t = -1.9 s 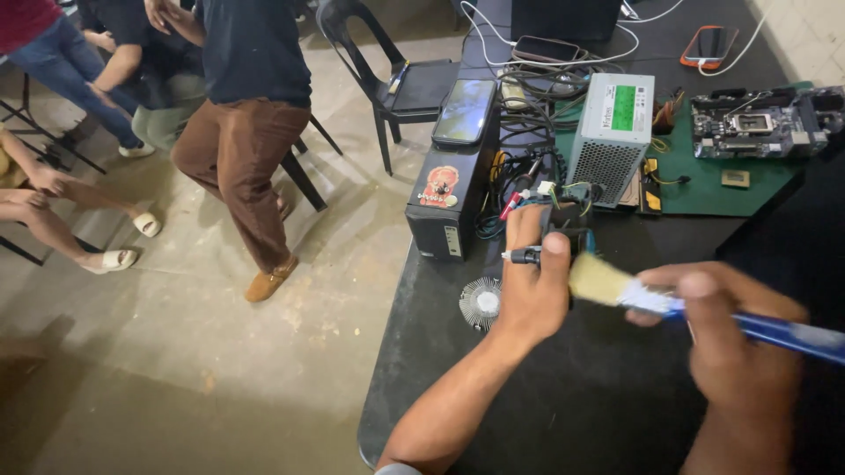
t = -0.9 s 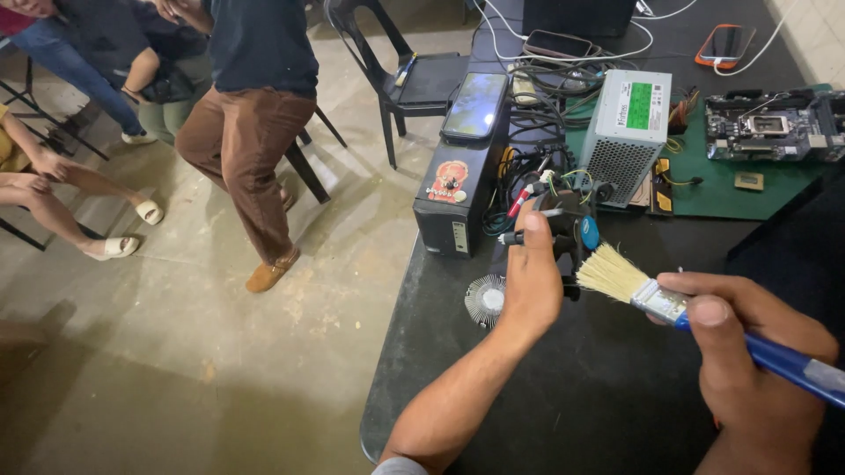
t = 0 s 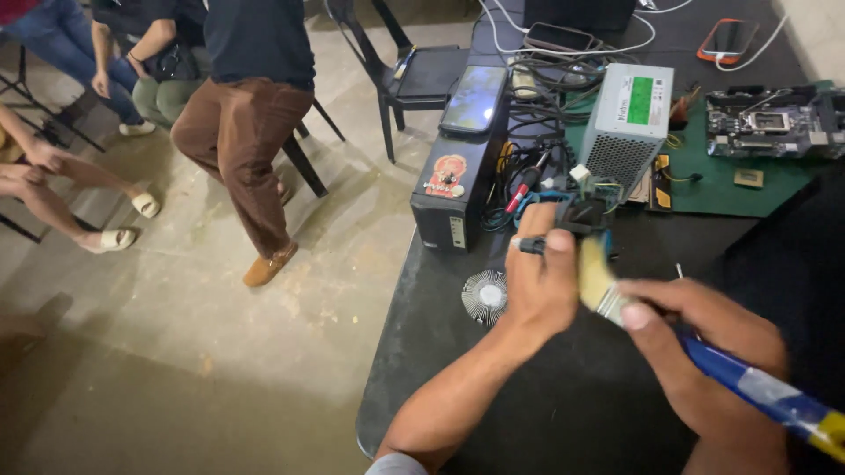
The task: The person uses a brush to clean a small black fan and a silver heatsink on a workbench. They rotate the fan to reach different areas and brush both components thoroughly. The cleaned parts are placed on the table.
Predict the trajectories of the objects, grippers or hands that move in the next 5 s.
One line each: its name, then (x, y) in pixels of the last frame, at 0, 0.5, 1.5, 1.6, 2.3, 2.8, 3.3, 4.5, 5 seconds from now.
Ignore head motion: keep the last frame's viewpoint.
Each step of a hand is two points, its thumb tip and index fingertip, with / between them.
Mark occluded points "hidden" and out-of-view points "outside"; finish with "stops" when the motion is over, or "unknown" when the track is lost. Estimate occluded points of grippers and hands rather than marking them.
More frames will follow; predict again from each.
black CPU fan with blue sticker: (581, 231) (581, 244) (535, 226) (536, 229) (519, 224) (526, 233) (530, 230) (531, 216) (524, 212)
paintbrush with blue and yellow handle: (713, 360) (701, 362) (677, 360) (680, 364) (691, 324) (674, 347) (721, 336) (737, 352) (739, 345)
left hand: (558, 237)/(575, 225) (533, 217)/(569, 201) (470, 211)/(526, 190) (468, 212)/(527, 197) (442, 222)/(500, 192) (453, 235)/(511, 204) (467, 225)/(517, 191) (474, 203)/(535, 181) (466, 203)/(521, 179)
right hand: (630, 305)/(617, 289) (619, 321)/(595, 322) (595, 318)/(598, 292) (580, 328)/(575, 304) (651, 275)/(621, 260) (650, 312)/(607, 293) (675, 272)/(649, 261) (665, 320)/(655, 280) (677, 307)/(666, 274)

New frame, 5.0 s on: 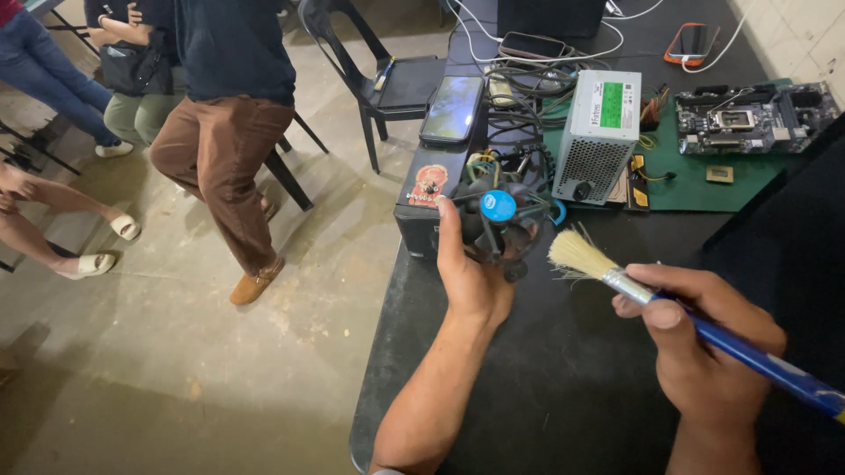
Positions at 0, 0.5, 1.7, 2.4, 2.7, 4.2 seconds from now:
black CPU fan with blue sticker: (500, 215) (508, 221) (539, 244) (525, 241) (515, 238) (555, 245)
paintbrush with blue and yellow handle: (706, 332) (702, 334) (687, 329) (690, 355) (669, 345) (710, 344)
left hand: (444, 210)/(497, 183) (451, 215)/(502, 204) (512, 242)/(523, 210) (493, 234)/(512, 207) (473, 238)/(502, 205) (533, 234)/(540, 226)
right hand: (646, 299)/(637, 268) (636, 304)/(626, 271) (600, 284)/(575, 305) (619, 298)/(608, 293) (568, 309)/(563, 294) (612, 289)/(609, 276)

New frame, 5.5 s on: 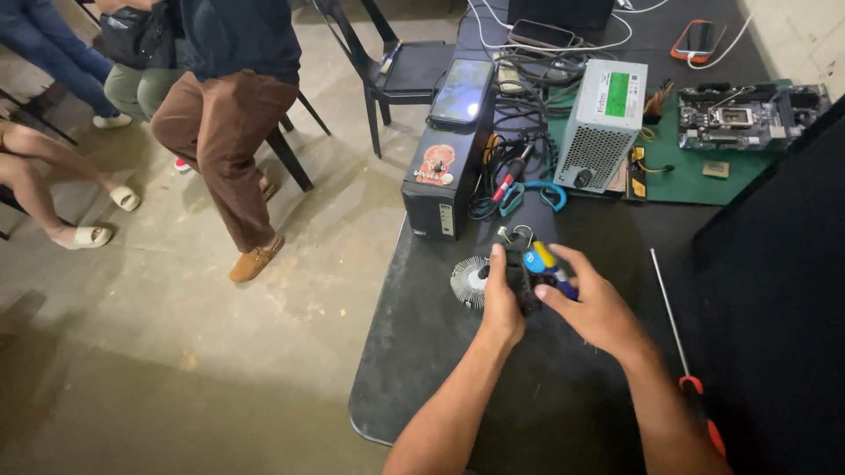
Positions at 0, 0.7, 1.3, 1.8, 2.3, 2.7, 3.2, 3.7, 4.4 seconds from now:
black CPU fan with blue sticker: (526, 270) (517, 266) (520, 266) (519, 262) (522, 263) (522, 267) (527, 275) (538, 276) (543, 283)
paintbrush with blue and yellow handle: (560, 278) (626, 312) (623, 318) (594, 325) (598, 322) (613, 332) (599, 329) (625, 333) (598, 296)
left hand: (496, 234)/(531, 242) (507, 244)/(510, 247) (533, 259)/(518, 253) (526, 258)/(508, 249) (529, 255)/(516, 247) (515, 248)/(507, 237) (521, 258)/(518, 249) (532, 260)/(528, 253) (545, 271)/(543, 266)
right hand: (537, 290)/(548, 244) (592, 286)/(582, 265) (590, 292)/(583, 275) (547, 311)/(539, 295) (562, 304)/(555, 293) (563, 305)/(555, 294) (560, 308)/(552, 293) (571, 306)/(563, 294) (563, 297)/(572, 313)

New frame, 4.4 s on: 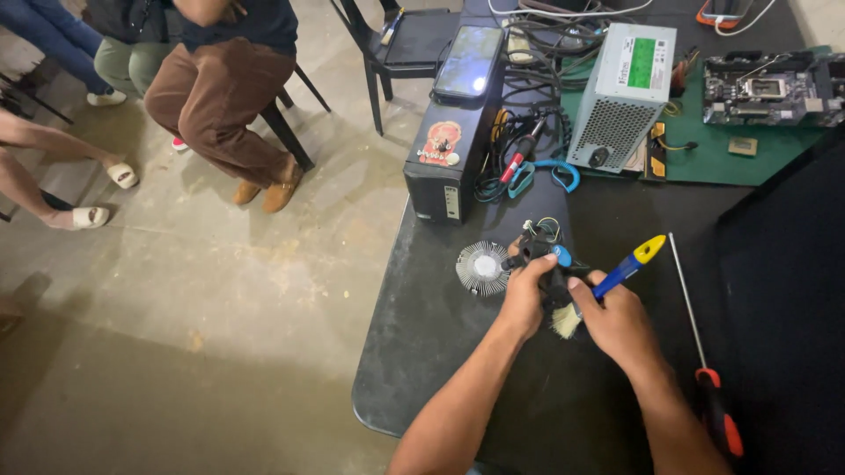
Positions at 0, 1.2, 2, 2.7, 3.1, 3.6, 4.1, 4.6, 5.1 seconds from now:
paintbrush with blue and yellow handle: (610, 282) (636, 314) (641, 303) (599, 279) (669, 287) (632, 316) (632, 315) (650, 310) (652, 286)
left hand: (554, 255)/(552, 250) (529, 248)/(529, 239) (529, 252)/(528, 245) (548, 257)/(547, 253) (542, 248)/(536, 241) (544, 250)/(542, 254) (552, 259)/(550, 258) (560, 261)/(542, 244) (550, 262)/(533, 240)
right hand: (572, 283)/(581, 299) (585, 286)/(580, 272) (583, 289)/(573, 292) (580, 277)/(595, 288) (643, 272)/(612, 279) (576, 300)/(571, 294) (573, 306)/(570, 289) (582, 299)/(580, 281) (609, 289)/(598, 284)

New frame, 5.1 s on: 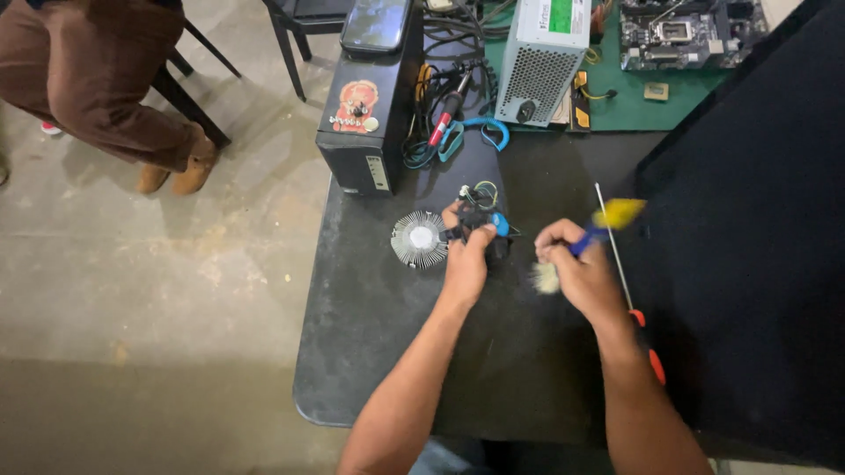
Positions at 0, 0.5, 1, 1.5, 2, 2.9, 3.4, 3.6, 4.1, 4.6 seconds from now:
paintbrush with blue and yellow handle: (585, 241) (535, 245) (582, 266) (590, 265) (586, 260) (576, 268) (557, 252) (557, 238) (619, 271) (587, 270)
left hand: (487, 228)/(468, 206) (470, 213)/(471, 204) (466, 210)/(464, 203) (487, 220)/(483, 213) (476, 212)/(480, 217) (460, 211)/(459, 208) (469, 217)/(473, 211) (492, 239)/(493, 229) (490, 236)/(492, 235) (490, 232)/(490, 234)
right hand: (545, 249)/(535, 245) (514, 248)/(522, 246) (529, 254)/(512, 251) (531, 244)/(525, 227) (528, 243)/(523, 226) (507, 265)/(503, 249) (514, 253)/(515, 255) (522, 242)/(531, 253) (571, 239)/(556, 234) (523, 258)/(524, 237)

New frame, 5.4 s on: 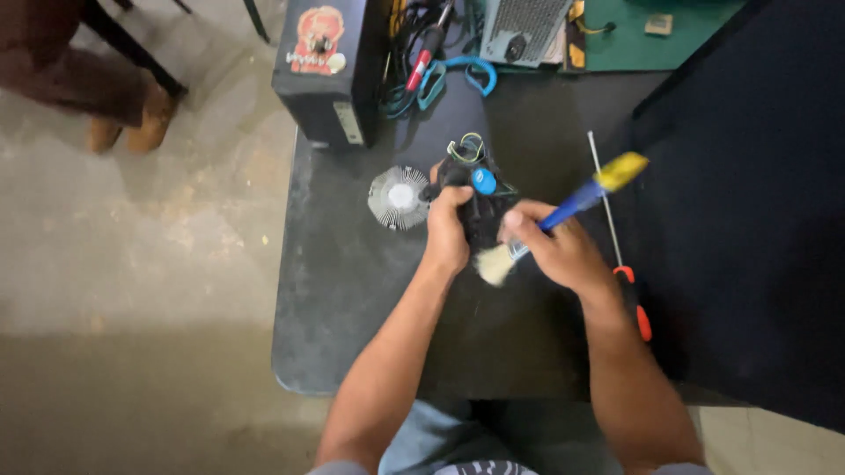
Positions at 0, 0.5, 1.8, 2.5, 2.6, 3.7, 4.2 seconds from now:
paintbrush with blue and yellow handle: (560, 215) (534, 195) (592, 228) (542, 194) (537, 191) (569, 227) (553, 233)
left hand: (462, 166)/(469, 173) (461, 171)/(460, 172) (480, 191)/(453, 160) (455, 175)/(431, 142) (454, 177)/(433, 144) (454, 175)/(438, 138) (461, 179)/(442, 143)
right hand: (509, 213)/(504, 234) (502, 202)/(523, 205) (514, 204)/(515, 193) (492, 209)/(500, 221) (486, 214)/(500, 223) (494, 227)/(487, 207) (500, 211)/(497, 196)

